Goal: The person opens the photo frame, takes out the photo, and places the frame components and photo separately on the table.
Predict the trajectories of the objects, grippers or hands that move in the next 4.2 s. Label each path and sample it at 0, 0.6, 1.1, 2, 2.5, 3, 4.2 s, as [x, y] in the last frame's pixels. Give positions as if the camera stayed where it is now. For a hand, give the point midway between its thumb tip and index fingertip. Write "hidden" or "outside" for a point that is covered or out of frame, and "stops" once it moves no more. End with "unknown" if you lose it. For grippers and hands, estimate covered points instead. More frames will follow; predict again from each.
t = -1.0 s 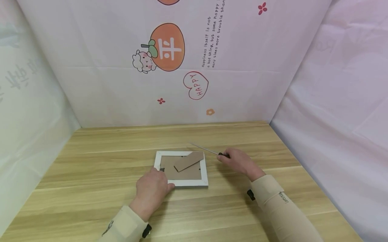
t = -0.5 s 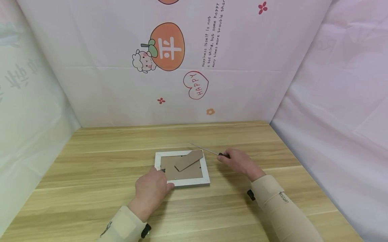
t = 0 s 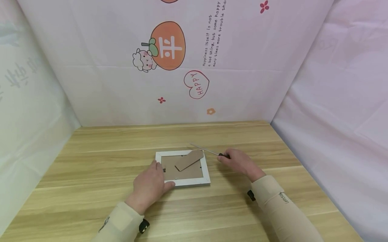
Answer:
black-handled screwdriver: [215, 154] [215, 154] [215, 155] [212, 155] [211, 153] [211, 152] [212, 161]
right hand: [226, 161] [227, 161] [226, 160] [223, 157] [221, 155] [219, 155] [224, 166]

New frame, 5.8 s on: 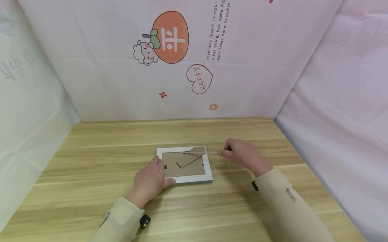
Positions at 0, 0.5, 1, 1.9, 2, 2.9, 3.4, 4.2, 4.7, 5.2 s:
black-handled screwdriver: [213, 152] [214, 155] [213, 155] [212, 146] [212, 146] [213, 155] [214, 156] [213, 155] [212, 148] [211, 143]
right hand: [227, 154] [227, 158] [226, 159] [226, 147] [226, 146] [227, 158] [228, 161] [227, 160] [226, 150] [225, 144]

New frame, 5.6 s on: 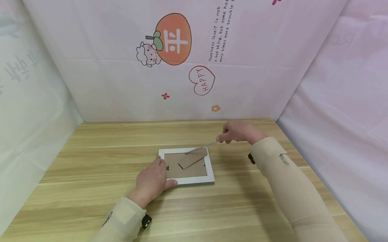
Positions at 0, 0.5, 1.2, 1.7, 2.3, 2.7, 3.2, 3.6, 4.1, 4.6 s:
black-handled screwdriver: [213, 143] [214, 146] [215, 154] [215, 155] [214, 148] [213, 144] [215, 148] [216, 153] stops
right hand: [225, 141] [228, 147] [228, 157] [228, 159] [228, 150] [227, 144] [228, 150] [229, 155] stops

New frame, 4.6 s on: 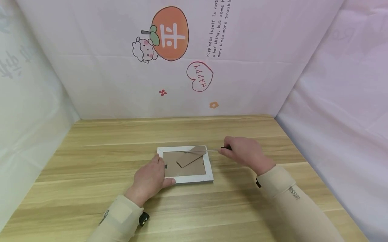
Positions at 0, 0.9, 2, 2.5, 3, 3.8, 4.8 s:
black-handled screwdriver: [213, 149] [215, 150] [211, 141] [212, 146] [211, 156] [209, 142] [207, 133]
right hand: [228, 152] [228, 153] [224, 141] [225, 150] [226, 160] [221, 144] [217, 130]

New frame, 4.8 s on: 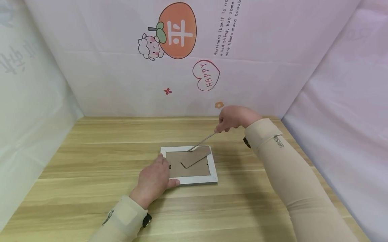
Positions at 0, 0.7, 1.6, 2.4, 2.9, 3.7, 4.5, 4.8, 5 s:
black-handled screwdriver: [213, 134] [214, 137] [219, 141] [222, 141] [222, 142] [224, 146] stops
left hand: [175, 172] [175, 173] [176, 173] [177, 180] [175, 180] [177, 172] [176, 176] [177, 180] [177, 179]
right hand: [224, 131] [227, 135] [232, 144] [232, 147] [232, 148] [235, 153] stops

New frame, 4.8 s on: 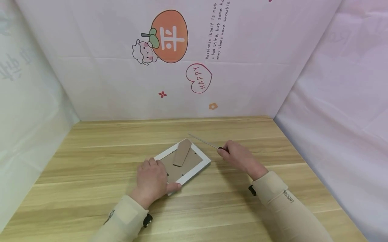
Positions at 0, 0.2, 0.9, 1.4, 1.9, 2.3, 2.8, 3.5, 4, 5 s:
left hand: [173, 179] [173, 178] [171, 173] [171, 175] [171, 178] [172, 183] [171, 186] [171, 186] [169, 180] [173, 187]

